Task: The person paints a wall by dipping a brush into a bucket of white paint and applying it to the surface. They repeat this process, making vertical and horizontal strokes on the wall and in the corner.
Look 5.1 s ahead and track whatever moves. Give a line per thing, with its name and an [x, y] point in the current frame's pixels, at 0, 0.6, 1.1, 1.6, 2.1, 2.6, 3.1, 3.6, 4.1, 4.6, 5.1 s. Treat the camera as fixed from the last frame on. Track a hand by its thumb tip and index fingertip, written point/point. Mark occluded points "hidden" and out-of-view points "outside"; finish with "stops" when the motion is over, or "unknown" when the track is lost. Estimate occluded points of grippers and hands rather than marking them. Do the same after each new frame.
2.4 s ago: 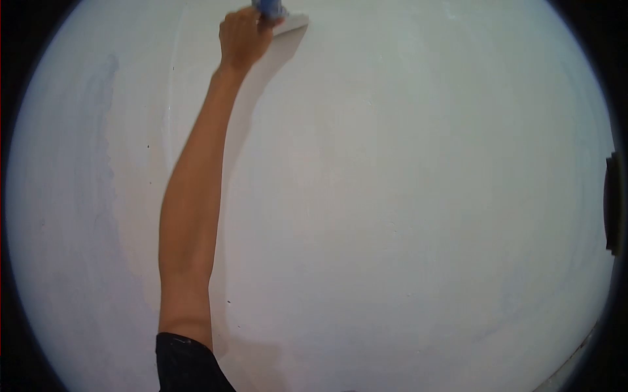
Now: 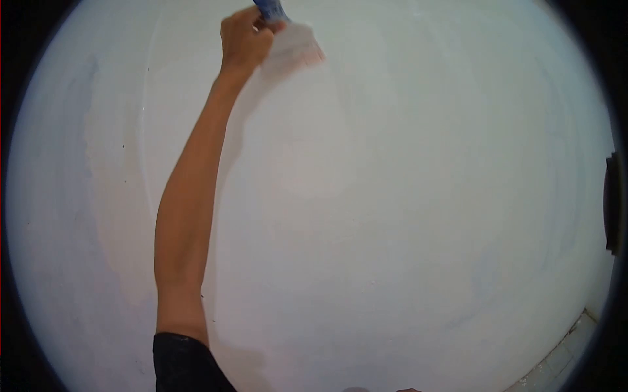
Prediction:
wide paintbrush with blue handle: [282, 30] [343, 112] [294, 26] [332, 343] [396, 131] [423, 356] [407, 371] [392, 384] outside hidden hidden
left hand: [277, 37]/[276, 35] [342, 119]/[339, 105] [294, 39]/[298, 32] [327, 336]/[335, 330] [404, 138]/[410, 134] [409, 350]/[415, 346] [358, 37]/[348, 36] [388, 388]/[395, 386] outside unknown
right hand: outside outside/[406, 391] outside outside/[397, 388] outside outside outside [403, 388]/outside [422, 391]/outside unknown

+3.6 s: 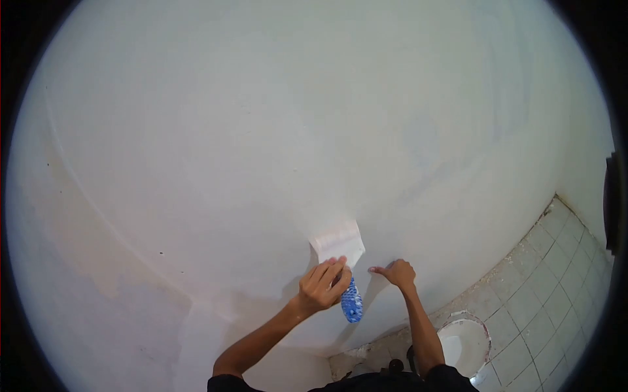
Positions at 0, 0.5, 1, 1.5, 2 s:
wide paintbrush with blue handle: [343, 267] [304, 376] outside outside outside
left hand: [342, 273]/[346, 269] [302, 377]/[299, 376] outside outside outside
right hand: [373, 273]/[393, 275] [395, 273]/[404, 275] outside outside outside

